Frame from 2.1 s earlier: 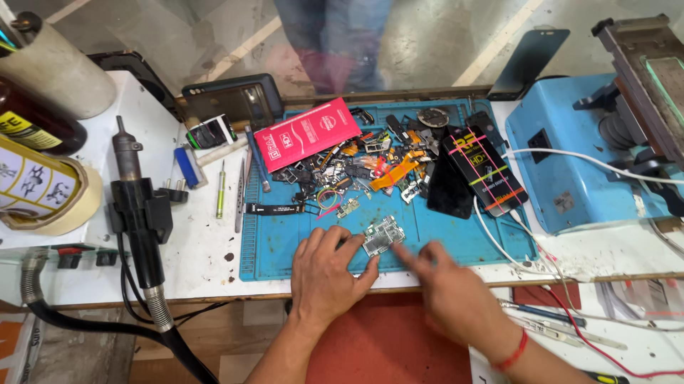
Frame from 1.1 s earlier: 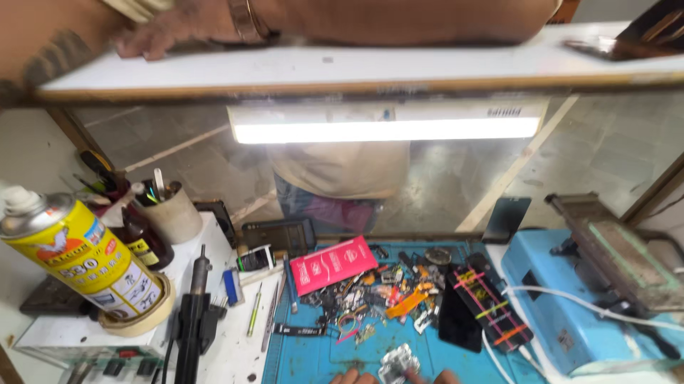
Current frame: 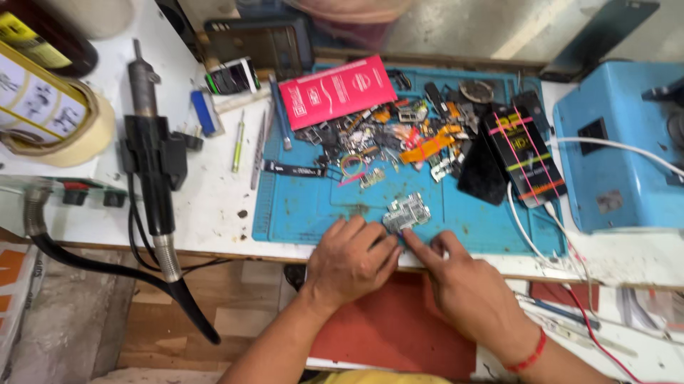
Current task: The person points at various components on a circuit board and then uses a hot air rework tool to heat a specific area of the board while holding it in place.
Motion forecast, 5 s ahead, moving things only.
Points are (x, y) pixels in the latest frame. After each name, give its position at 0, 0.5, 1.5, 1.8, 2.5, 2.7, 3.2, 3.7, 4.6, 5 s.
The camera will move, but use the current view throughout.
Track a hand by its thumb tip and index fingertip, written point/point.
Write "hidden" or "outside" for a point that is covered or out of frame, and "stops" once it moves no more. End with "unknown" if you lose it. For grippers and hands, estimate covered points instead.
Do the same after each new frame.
small purple cleaning toothbrush: (404, 237) (395, 220) (402, 236) (422, 224) (419, 214) (404, 228) (416, 209) (402, 200) (405, 197) (406, 195)
right hand: (440, 264)/(413, 212) (427, 266)/(401, 204) (429, 270)/(405, 228) (436, 260)/(416, 218) (446, 254)/(417, 214) (444, 260)/(412, 212) (443, 253)/(410, 210) (443, 250)/(399, 209) (447, 210)/(401, 202) (441, 209)/(401, 205)

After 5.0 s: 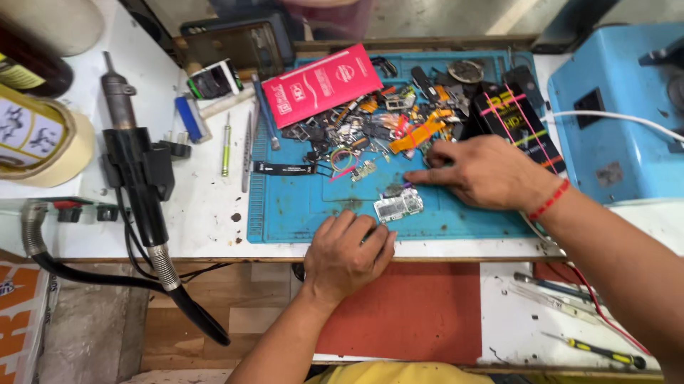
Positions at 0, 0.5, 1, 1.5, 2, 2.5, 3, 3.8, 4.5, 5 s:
small purple cleaning toothbrush: (405, 186) (400, 205) (395, 203) (418, 198) (424, 203) (432, 203) (431, 201) (425, 211) (423, 207) (444, 201)
left hand: (392, 236)/(381, 238) (392, 236)/(381, 237) (391, 234)/(380, 234) (393, 234)/(380, 236) (391, 232)/(383, 205) (400, 223)/(385, 200) (397, 232)/(382, 215) (395, 231)/(381, 213) (398, 238)/(389, 236) (407, 231)/(393, 199)
right hand: (441, 198)/(401, 196) (441, 193)/(401, 191) (439, 192)/(393, 193) (452, 244)/(418, 198) (443, 263)/(418, 209) (447, 257)/(428, 212) (444, 258)/(424, 210) (450, 249)/(425, 206) (449, 249)/(422, 202) (462, 241)/(441, 199)

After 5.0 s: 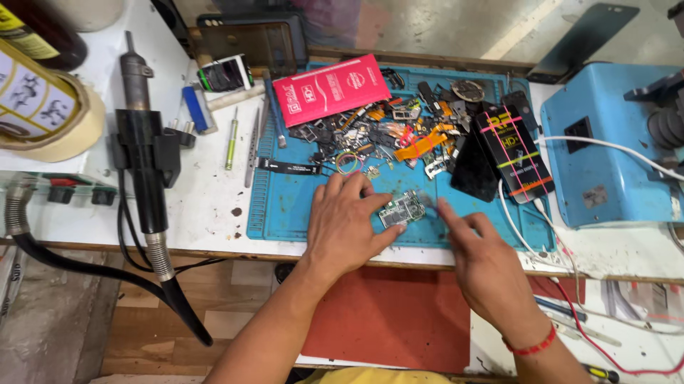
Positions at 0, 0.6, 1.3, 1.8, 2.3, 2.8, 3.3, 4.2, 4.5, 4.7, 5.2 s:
small green and silver circuit board: (401, 210) (389, 199) (387, 211) (392, 214) (391, 209) (395, 210) (401, 207) (377, 201) (386, 209) stops
small purple cleaning toothbrush: (436, 205) (384, 222) (401, 222) (399, 206) (403, 218) (388, 228) (426, 207) (420, 209) (395, 219) (383, 227) (396, 222)
left hand: (400, 232)/(388, 201) (385, 242)/(379, 229) (392, 232)/(384, 193) (386, 233)/(375, 219) (382, 234)/(374, 226) (384, 244)/(377, 231) (385, 244)/(376, 206) (377, 227)/(360, 198) (379, 235)/(372, 216) (377, 245)/(374, 231) (378, 243)/(371, 232)
right hand: (451, 244)/(433, 203) (420, 259)/(393, 206) (433, 259)/(405, 220) (424, 254)/(408, 212) (429, 251)/(408, 211) (424, 261)/(401, 212) (440, 248)/(426, 207) (438, 244)/(424, 207) (418, 257)/(396, 215) stops

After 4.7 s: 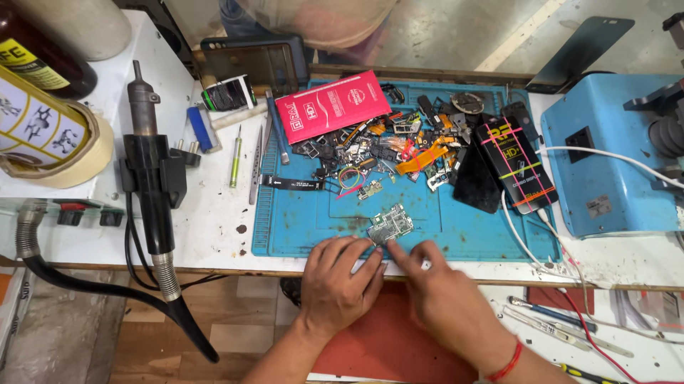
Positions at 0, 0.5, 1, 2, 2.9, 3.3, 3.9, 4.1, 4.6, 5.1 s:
small purple cleaning toothbrush: (387, 244) (400, 240) (392, 253) (384, 242) (385, 249) (399, 238) (399, 230) (384, 245) (386, 233) (397, 240)
left hand: (381, 263)/(378, 250) (383, 261)/(375, 250) (382, 270)/(376, 258) (380, 261)/(372, 250) (380, 260)/(374, 250) (379, 260)/(374, 253) (376, 258)/(372, 250) (378, 257)/(373, 251) (377, 260)/(371, 251) (405, 301)/(396, 303)
right hand: (423, 278)/(397, 231) (423, 277)/(398, 233) (419, 288)/(398, 244) (420, 276)/(391, 228) (418, 279)/(394, 231) (426, 271)/(402, 229) (418, 272)/(395, 230) (409, 281)/(387, 235) (417, 270)/(388, 223) (425, 271)/(400, 231)

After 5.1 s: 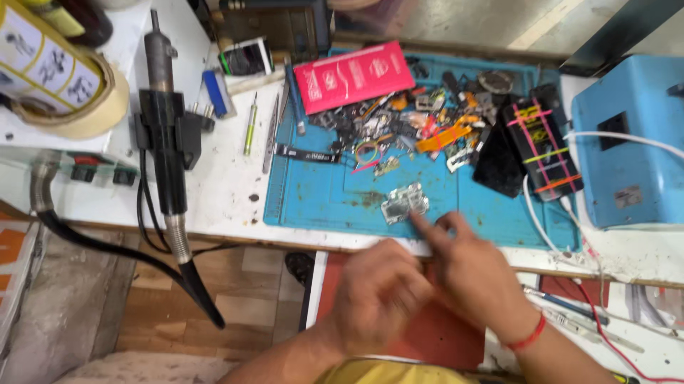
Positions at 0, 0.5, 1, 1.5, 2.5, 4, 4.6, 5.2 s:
small purple cleaning toothbrush: (411, 215) (415, 202) (416, 204) (426, 189) (428, 183) (401, 210) (401, 212) (442, 198)
left hand: (419, 276)/(409, 278) (438, 370)/(427, 357) (388, 216)/(376, 205) (383, 231)/(384, 219) (383, 233)/(386, 221) (382, 232)/(386, 221) (384, 233)/(375, 195) (410, 217)/(389, 190)
right hand: (437, 249)/(415, 206) (434, 238)/(417, 204) (432, 254)/(416, 213) (435, 238)/(419, 199) (442, 234)/(421, 196) (454, 207)/(410, 190) (420, 257)/(400, 208) (455, 241)/(443, 198)

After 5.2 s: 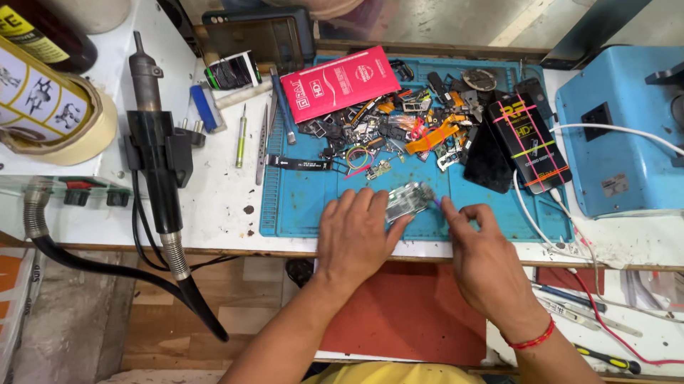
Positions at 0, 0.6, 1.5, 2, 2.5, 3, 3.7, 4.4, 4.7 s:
small green and silver circuit board: (407, 201) (419, 198) (419, 192) (416, 197) (414, 200) (415, 199) (414, 200) (400, 199) (412, 195)
small purple cleaning toothbrush: (438, 202) (424, 213) (412, 209) (426, 212) (408, 223) (408, 222) (410, 214) (412, 195) (408, 214)
left hand: (408, 222)/(385, 198) (409, 232)/(403, 224) (409, 231)/(402, 222) (409, 235)/(401, 230) (405, 235)/(401, 227) (407, 236)/(401, 226) (406, 236)/(399, 229) (391, 237)/(386, 229) (404, 234)/(398, 226)
right hand: (455, 242)/(439, 201) (449, 248)/(424, 205) (444, 239)/(421, 205) (452, 245)/(431, 202) (443, 256)/(424, 206) (443, 253)/(423, 203) (446, 249)/(419, 198) (438, 246)/(413, 197) (444, 243)/(416, 199)

